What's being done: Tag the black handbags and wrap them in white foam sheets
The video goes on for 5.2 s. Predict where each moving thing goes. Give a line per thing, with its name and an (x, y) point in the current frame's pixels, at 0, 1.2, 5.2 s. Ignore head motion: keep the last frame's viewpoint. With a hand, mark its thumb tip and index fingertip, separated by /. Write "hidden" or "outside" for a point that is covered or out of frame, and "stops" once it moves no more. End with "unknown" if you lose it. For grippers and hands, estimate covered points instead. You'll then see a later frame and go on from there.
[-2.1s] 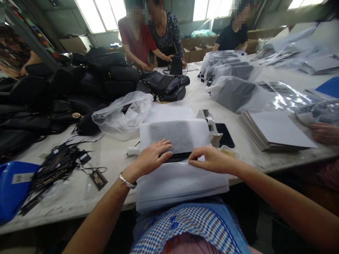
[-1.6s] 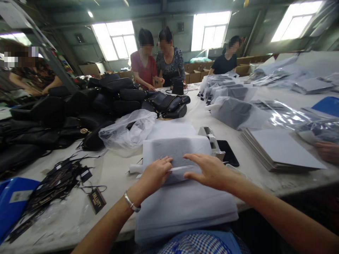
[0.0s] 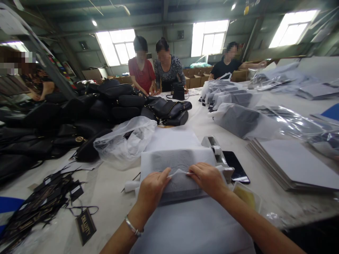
left hand: (170, 177)/(170, 170) (174, 186)/(183, 176) (179, 187)/(184, 177)
right hand: (189, 173)/(191, 175) (228, 162)/(226, 164) (246, 177)/(242, 175)

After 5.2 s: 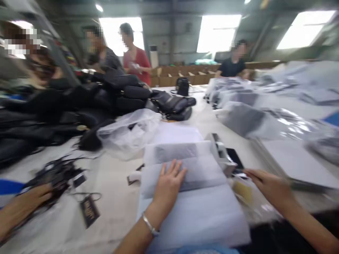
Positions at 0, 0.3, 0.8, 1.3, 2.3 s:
white foam sheet: (181, 166) (181, 163) (179, 168) (178, 168) (180, 158)
left hand: (183, 178)/(188, 169) (174, 174)/(185, 165) (168, 165)/(172, 147) (168, 165)/(171, 146) (167, 159)/(166, 145)
right hand: (249, 173)/(245, 171) (254, 177)/(243, 174) (181, 169)/(186, 168) (172, 164)/(177, 155) (192, 175)/(187, 166)

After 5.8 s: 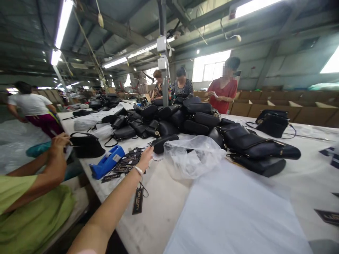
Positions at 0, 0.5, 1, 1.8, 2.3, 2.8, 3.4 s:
black handbag with gold clasp: (164, 144) (161, 140) (184, 160) outside (247, 239) (230, 213) (244, 220)
left hand: (155, 147)/(155, 146) (157, 140)/(158, 140) (164, 182)/(156, 152) outside/(207, 232) outside (193, 227)/(198, 227) (215, 194)/(222, 191)

